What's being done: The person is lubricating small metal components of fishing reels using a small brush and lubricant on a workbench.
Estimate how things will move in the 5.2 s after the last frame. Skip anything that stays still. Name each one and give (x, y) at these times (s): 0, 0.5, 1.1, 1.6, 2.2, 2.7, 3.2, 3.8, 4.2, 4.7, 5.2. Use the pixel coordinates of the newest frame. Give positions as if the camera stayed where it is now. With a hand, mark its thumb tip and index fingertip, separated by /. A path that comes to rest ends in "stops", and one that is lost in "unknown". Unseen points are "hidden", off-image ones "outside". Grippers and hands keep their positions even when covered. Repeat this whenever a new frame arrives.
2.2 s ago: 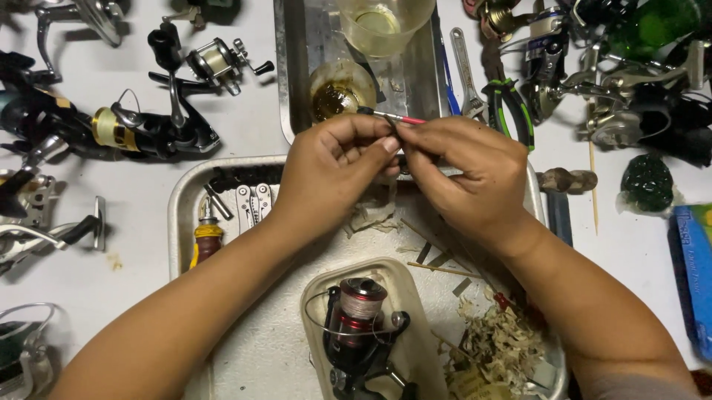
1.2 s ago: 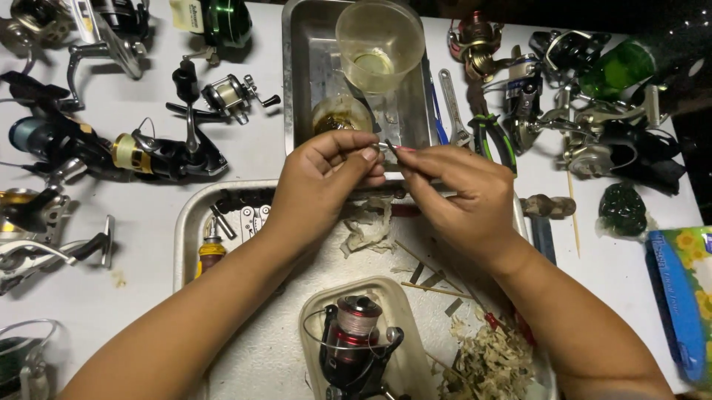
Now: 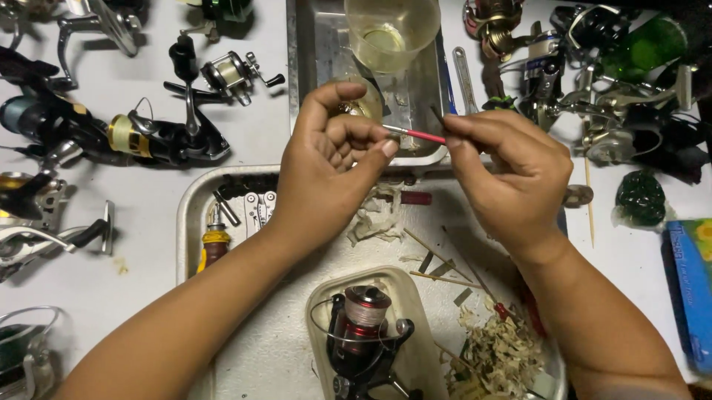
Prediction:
small round metal reel part: (394, 140) (393, 142) (395, 159) (395, 159) (390, 131) (404, 147) (404, 143) (401, 143) (395, 139) (397, 140) (398, 148)
thin dark-tipped stick: (442, 121) (406, 145) (393, 153) (393, 153) (435, 131) (406, 138) (419, 136) (414, 145) (416, 142) (415, 147) (410, 155)
left hand: (393, 149)/(365, 96) (393, 151)/(375, 95) (396, 170)/(380, 100) (399, 170)/(384, 100) (389, 138)/(394, 122) (403, 161)/(405, 121) (402, 156)/(403, 137) (401, 156)/(401, 144) (395, 152)/(396, 135) (393, 150)/(401, 130) (398, 154)/(404, 138)
right hand: (451, 133)/(449, 124) (419, 157)/(410, 144) (416, 154)/(400, 152) (417, 154)/(401, 152) (448, 138)/(440, 120) (417, 152)/(406, 133) (429, 149)/(425, 135) (430, 157)/(420, 142) (430, 158)/(424, 143) (426, 157)/(420, 138) (420, 162)/(414, 149)

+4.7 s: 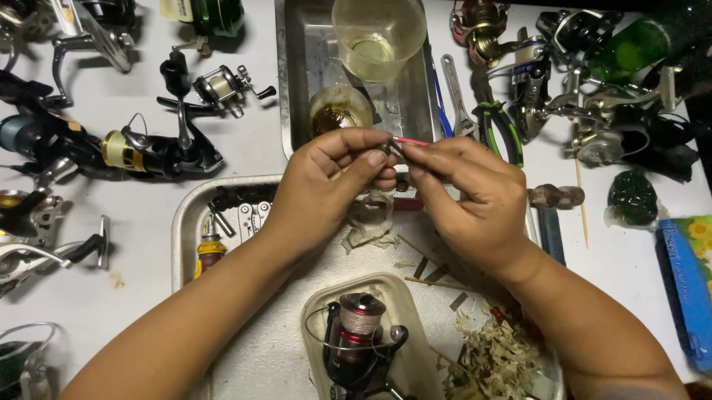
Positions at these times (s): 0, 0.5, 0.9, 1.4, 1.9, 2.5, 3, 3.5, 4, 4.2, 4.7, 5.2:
small round metal reel part: (385, 150) (386, 158) (382, 152) (387, 158) (388, 162) (385, 163) (386, 166) (381, 159) (379, 152) (385, 155) (386, 156) (381, 151)
left hand: (382, 160)/(389, 140) (386, 164)/(391, 148) (380, 162)/(387, 135) (385, 167)/(392, 150) (388, 172)/(356, 96) (389, 174)/(347, 88) (392, 176)/(353, 89) (382, 167)/(353, 89) (379, 162)/(359, 95) (387, 167)/(367, 96) (386, 167)/(373, 103) (380, 157)/(383, 134)
right hand: (414, 166)/(407, 147) (408, 171)/(402, 158) (428, 171)/(424, 160) (415, 178)/(411, 164) (413, 179)/(407, 166) (415, 181)/(412, 169) (420, 177)/(412, 165) (409, 183)/(404, 170) (395, 179)/(402, 170) (396, 171)/(397, 162) stops

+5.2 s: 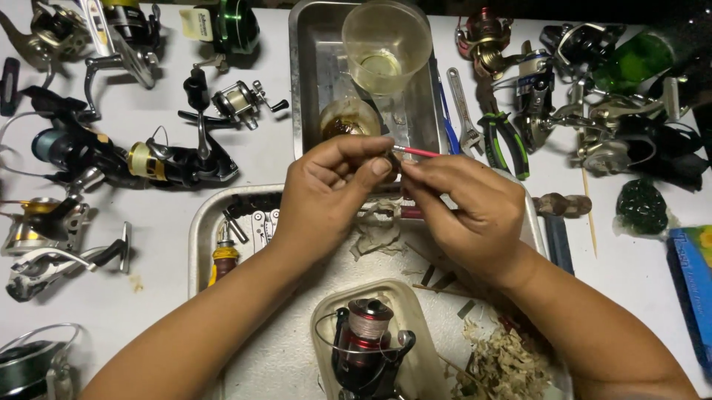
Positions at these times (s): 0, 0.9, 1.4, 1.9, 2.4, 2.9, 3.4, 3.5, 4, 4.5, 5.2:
thin dark-tipped stick: (397, 166) (404, 172) (407, 171) (404, 173) (408, 176) (407, 174) (404, 173) (405, 173) (429, 137) (408, 167) (405, 167)
left hand: (386, 166)/(390, 145) (394, 173)/(401, 159) (390, 171)/(400, 155) (388, 170)/(397, 155) (391, 170)/(400, 156) (391, 172)/(396, 157) (391, 173)/(397, 158) (392, 174)/(397, 157) (374, 160)/(379, 145) (379, 163)/(383, 141) (381, 169)/(384, 152)
right hand: (403, 179)/(405, 169) (414, 181)/(408, 176) (420, 178)/(411, 173) (412, 184)/(406, 178) (420, 177)/(407, 171) (414, 171)/(402, 171) (413, 180)/(398, 170) (409, 179)/(400, 169) (450, 155)/(430, 134) (427, 177)/(400, 165) (420, 181)/(407, 172)

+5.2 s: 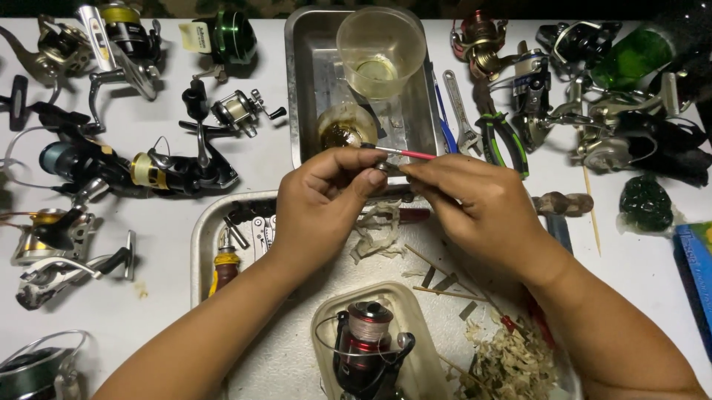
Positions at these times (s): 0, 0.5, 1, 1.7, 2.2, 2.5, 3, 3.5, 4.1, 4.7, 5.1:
thin dark-tipped stick: (399, 170) (399, 166) (400, 168) (391, 172) (396, 173) (394, 170) (399, 171) (414, 157) (399, 169) (402, 171) (408, 168)
left hand: (375, 172)/(378, 155) (374, 165)/(381, 147) (374, 169)/(378, 152) (385, 177)/(389, 161) (385, 177)/(390, 162) (384, 175)/(390, 159) (383, 173)/(386, 159) (378, 167)/(383, 146) (379, 171)/(384, 153) (382, 175)/(386, 155) (391, 183)/(393, 166)
right hand: (415, 183)/(401, 174) (416, 181)/(400, 173) (418, 179)/(399, 173) (409, 186)/(396, 179) (407, 186)/(405, 184) (406, 184)/(394, 179) (408, 181)/(396, 179) (430, 170)/(415, 154) (418, 178)/(401, 172) (414, 176)/(402, 172) (424, 174)/(407, 169)

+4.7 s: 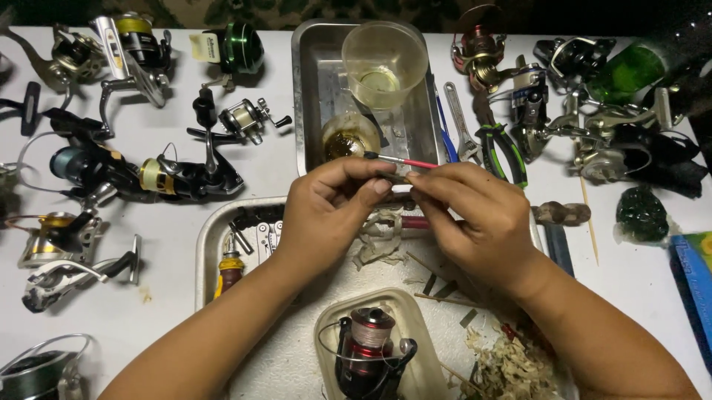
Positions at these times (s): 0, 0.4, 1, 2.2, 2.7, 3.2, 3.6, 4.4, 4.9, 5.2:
left hand: (385, 183)/(390, 164) (394, 191)/(396, 175) (379, 175)/(384, 160) (387, 185)/(391, 168) (382, 182)/(384, 168) (379, 179)/(381, 162) (384, 183)/(387, 167) (392, 193)/(393, 178) (390, 190)/(391, 176) (395, 195)/(393, 180)
right hand: (417, 185)/(405, 181) (426, 182)/(410, 177) (420, 188)/(408, 181) (417, 188)/(412, 190) (423, 188)/(417, 184) (423, 182)/(415, 177) (429, 183)/(419, 187) stops

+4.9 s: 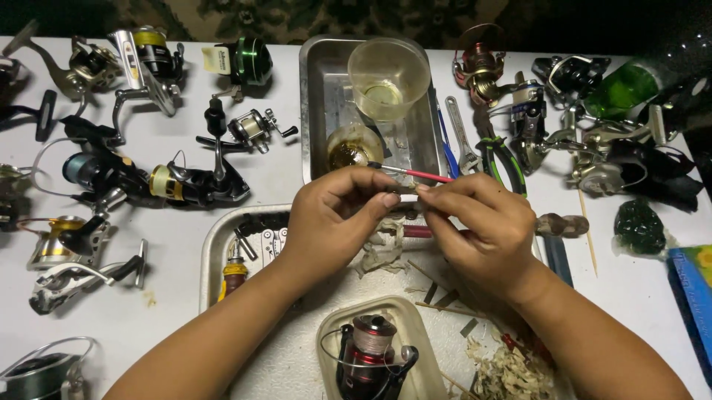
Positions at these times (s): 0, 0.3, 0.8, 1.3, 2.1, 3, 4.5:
left hand: (394, 199)/(394, 185) (398, 203)/(397, 189) (398, 207)/(400, 187) (386, 188)/(386, 170) (388, 196)/(389, 181) (389, 197)/(388, 178) (395, 202)/(394, 186)
right hand: (425, 195)/(420, 200) (423, 192)/(418, 199) (425, 197)/(417, 192) (427, 196)/(423, 187) (429, 192)/(421, 194) (447, 189)/(436, 190) (412, 197)/(404, 196)

